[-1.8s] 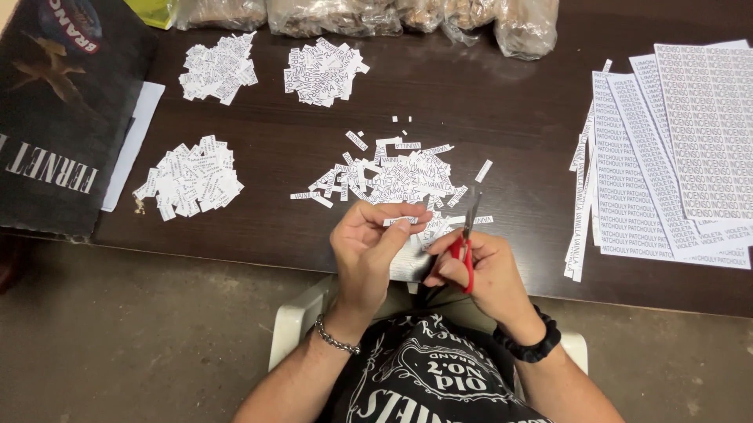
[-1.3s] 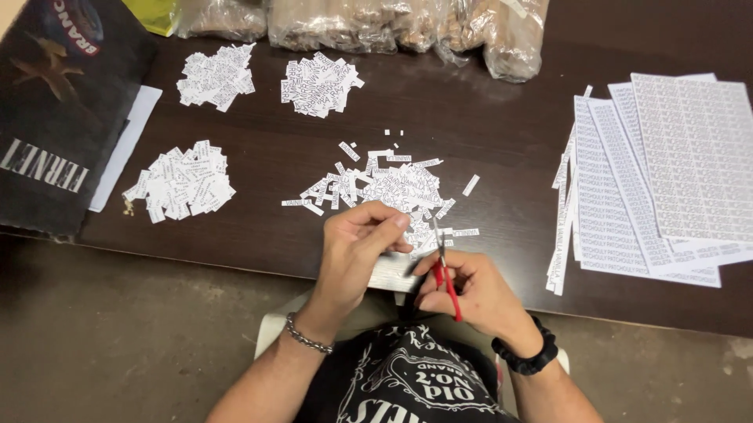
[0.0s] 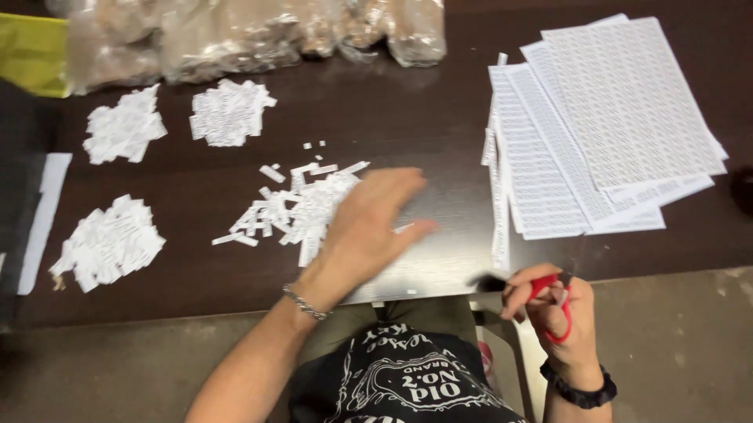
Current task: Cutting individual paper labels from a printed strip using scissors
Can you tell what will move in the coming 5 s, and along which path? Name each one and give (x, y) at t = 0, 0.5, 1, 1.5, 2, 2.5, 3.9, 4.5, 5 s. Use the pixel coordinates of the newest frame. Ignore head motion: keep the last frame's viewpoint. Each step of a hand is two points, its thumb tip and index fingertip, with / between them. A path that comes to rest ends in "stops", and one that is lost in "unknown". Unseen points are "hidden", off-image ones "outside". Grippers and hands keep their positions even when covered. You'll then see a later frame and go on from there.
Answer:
red-handled scissors: (560, 288) (603, 303) (561, 301) (573, 315) (551, 294) (484, 234) (421, 242) (392, 259) (468, 201)
long VAINILLA paper strip: (491, 118) (491, 118) (491, 118) (489, 113) (474, 94) (437, 219) (289, 242) (285, 263) (257, 266)
left hand: (434, 225)/(424, 182) (468, 310)/(474, 248) (501, 274)/(495, 220) (441, 151)/(494, 132) (464, 121)/(475, 120) (426, 300)/(432, 300) (296, 237)/(305, 241) (342, 280)/(342, 277) (291, 251)/(296, 264)
right hand: (551, 312)/(512, 285) (591, 319)/(550, 296) (536, 318)/(512, 289) (541, 320)/(528, 299) (519, 306)/(504, 294) (437, 244)/(447, 231) (368, 274)/(380, 233) (356, 281)/(359, 252) (420, 207)/(437, 183)

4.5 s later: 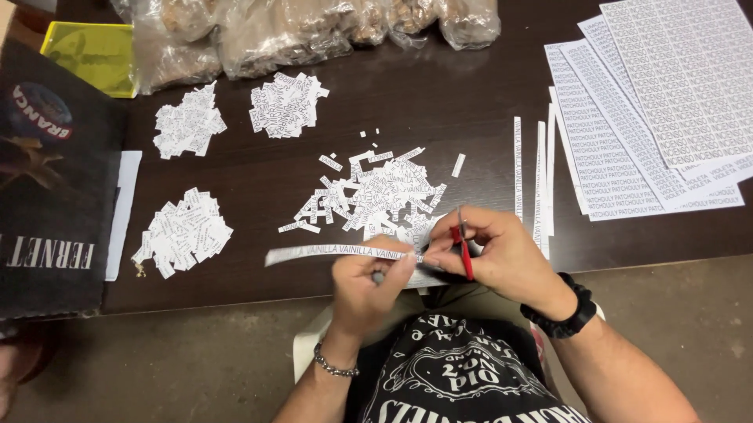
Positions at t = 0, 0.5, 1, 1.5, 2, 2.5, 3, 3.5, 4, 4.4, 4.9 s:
red-handled scissors: (462, 243) (539, 183) (429, 273) (442, 260) (445, 260) (463, 241) (424, 266) (423, 261) (473, 211) (414, 260) (413, 259)
long VAINILLA paper strip: (351, 250) (329, 252) (328, 248) (345, 249) (345, 249) (325, 254) (359, 251) (345, 255) (353, 240) (350, 242) (351, 247)
left hand: (408, 266)/(407, 263) (364, 237)/(369, 250) (357, 233)/(364, 244) (370, 241)/(374, 249) (369, 240)/(373, 249) (365, 239)/(371, 247) (389, 240)/(396, 247) (383, 234)/(390, 241) (374, 234)/(378, 244) (379, 232)/(386, 237) (386, 233)/(391, 234)
right hand: (427, 265)/(428, 237) (488, 191)/(503, 167) (405, 325)/(400, 283) (416, 300)/(412, 269) (419, 296)/(413, 267) (433, 273)/(426, 247) (402, 304)/(403, 287) (397, 296)/(401, 286) (428, 227)/(436, 209) (389, 303)/(387, 278) (390, 294)/(397, 287)

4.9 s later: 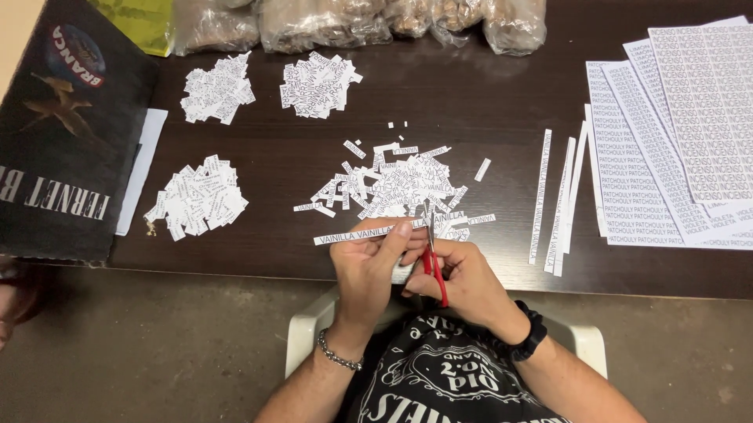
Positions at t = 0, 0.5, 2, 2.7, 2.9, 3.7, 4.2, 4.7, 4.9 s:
red-handled scissors: (431, 253) (486, 221) (478, 223) (426, 255) (429, 249) (439, 239) (489, 239) (670, 309) (604, 322)
long VAINILLA paper strip: (371, 233) (383, 242) (393, 235) (392, 216) (399, 219) (395, 223) (396, 214) hidden hidden
long VAINILLA paper strip: (540, 196) (540, 196) (540, 196) (540, 196) (540, 196) (540, 196) (540, 196) (540, 196) (539, 218)
left hand: (410, 222)/(413, 225) (427, 233)/(427, 242) (416, 227)/(422, 239) (395, 211)/(403, 218) (408, 217)/(413, 224) (403, 218)/(405, 228) (407, 216)/(402, 223) (530, 326)/(547, 264) (526, 288)/(531, 290)
right hand: (403, 284)/(410, 279) (434, 233)/(447, 212) (428, 239)/(433, 221) (397, 291)/(393, 261) (406, 282)/(404, 260) (404, 267)/(406, 256) (454, 271)/(451, 251) (685, 324)/(613, 287) (562, 317)/(562, 303)

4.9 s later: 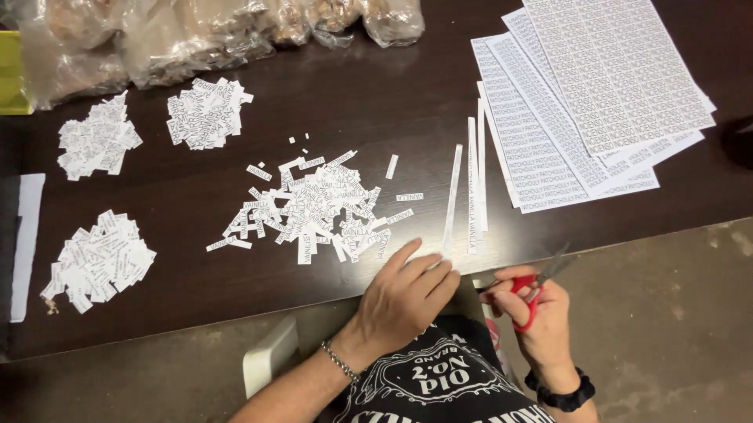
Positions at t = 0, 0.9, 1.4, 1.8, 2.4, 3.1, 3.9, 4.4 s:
red-handled scissors: (533, 287) (463, 273) (438, 241) (395, 289) (391, 272) (372, 282) (404, 228) (371, 278)
long VAINILLA paper strip: (452, 202) (379, 253) (322, 285) (290, 260) (295, 271) (307, 268) (302, 262) (281, 252)
left hand: (450, 275)/(454, 276) (398, 267)/(401, 277) (374, 269)/(378, 282) (315, 249)/(331, 249) (332, 259)/(343, 268) (343, 254)/(353, 255) (354, 250)/(357, 250) (304, 240)/(316, 254)
right hand: (496, 292)/(495, 278) (417, 295)/(425, 274) (383, 261)/(398, 239) (372, 323)/(367, 296) (361, 311)/(363, 289) (348, 325)/(355, 309) (360, 249)/(368, 221) (353, 325)/(346, 288)

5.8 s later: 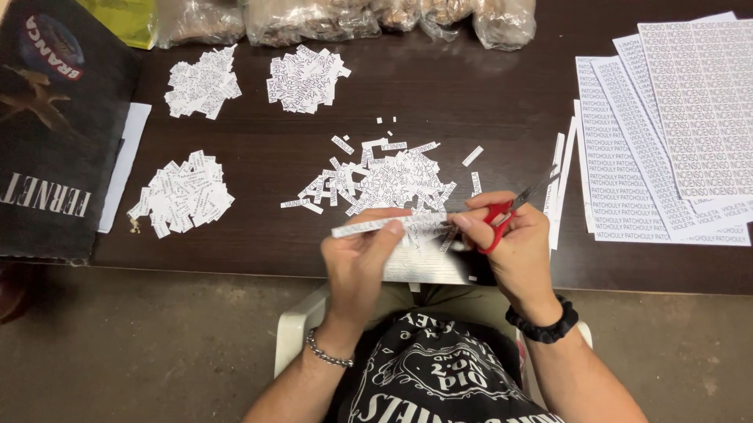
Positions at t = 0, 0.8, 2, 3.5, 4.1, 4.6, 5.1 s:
red-handled scissors: (506, 214) (429, 256) (424, 267) (644, 318) (576, 274) (524, 256) (513, 253)
long VAINILLA paper strip: (391, 222) (398, 225) (407, 217) hidden hidden hidden hidden
long VAINILLA paper strip: (553, 188) (553, 188) (553, 188) (553, 188) (522, 210) (500, 255) (410, 237)
left hand: (403, 228)/(406, 232) (418, 226)/(421, 232) (397, 218)/(406, 227) (532, 327)/(553, 260) (528, 263)/(520, 278) (489, 344)/(468, 313) (410, 236)/(405, 246)
right hand: (457, 218)/(468, 203) (401, 281)/(408, 274) (393, 301)/(393, 269) (657, 343)/(582, 323) (537, 281)/(526, 268) (477, 272)/(481, 253) (463, 270)/(470, 256)

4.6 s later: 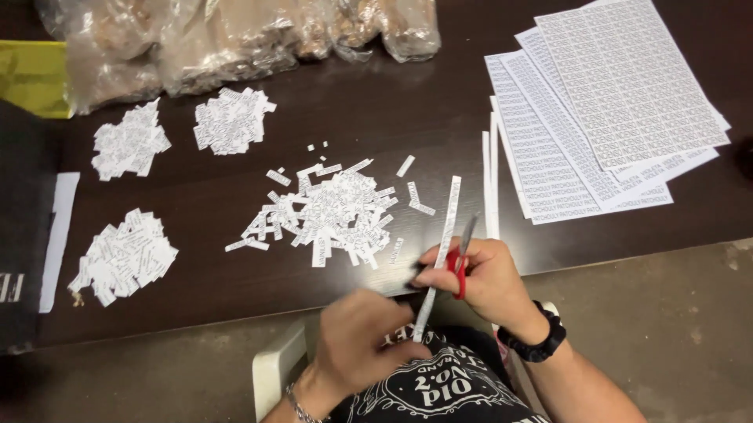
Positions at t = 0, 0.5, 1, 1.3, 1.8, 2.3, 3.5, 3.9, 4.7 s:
red-handled scissors: (461, 256) (450, 255) (413, 243) (401, 271) (382, 276) (424, 228) (370, 268) (407, 230) (364, 277)
long VAINILLA paper strip: (440, 258) (357, 257) (321, 286) (271, 270) (300, 267) (315, 270) (293, 267) (307, 270) (317, 256)
left hand: (428, 352)/(412, 324) (349, 258)/(347, 268) (364, 266)/(370, 282) (311, 242)/(330, 253) (338, 247)/(348, 255) (346, 255)/(351, 259) (324, 245)/(333, 248) (340, 252)/(347, 259) (326, 247)/(334, 253)
right hand: (420, 280)/(422, 260) (406, 281)/(412, 265) (371, 268)/(379, 254) (372, 310)/(375, 282) (352, 310)/(359, 294) (378, 243)/(392, 222) (340, 302)/(347, 295) (364, 250)/(375, 227) (337, 313)/(344, 299)

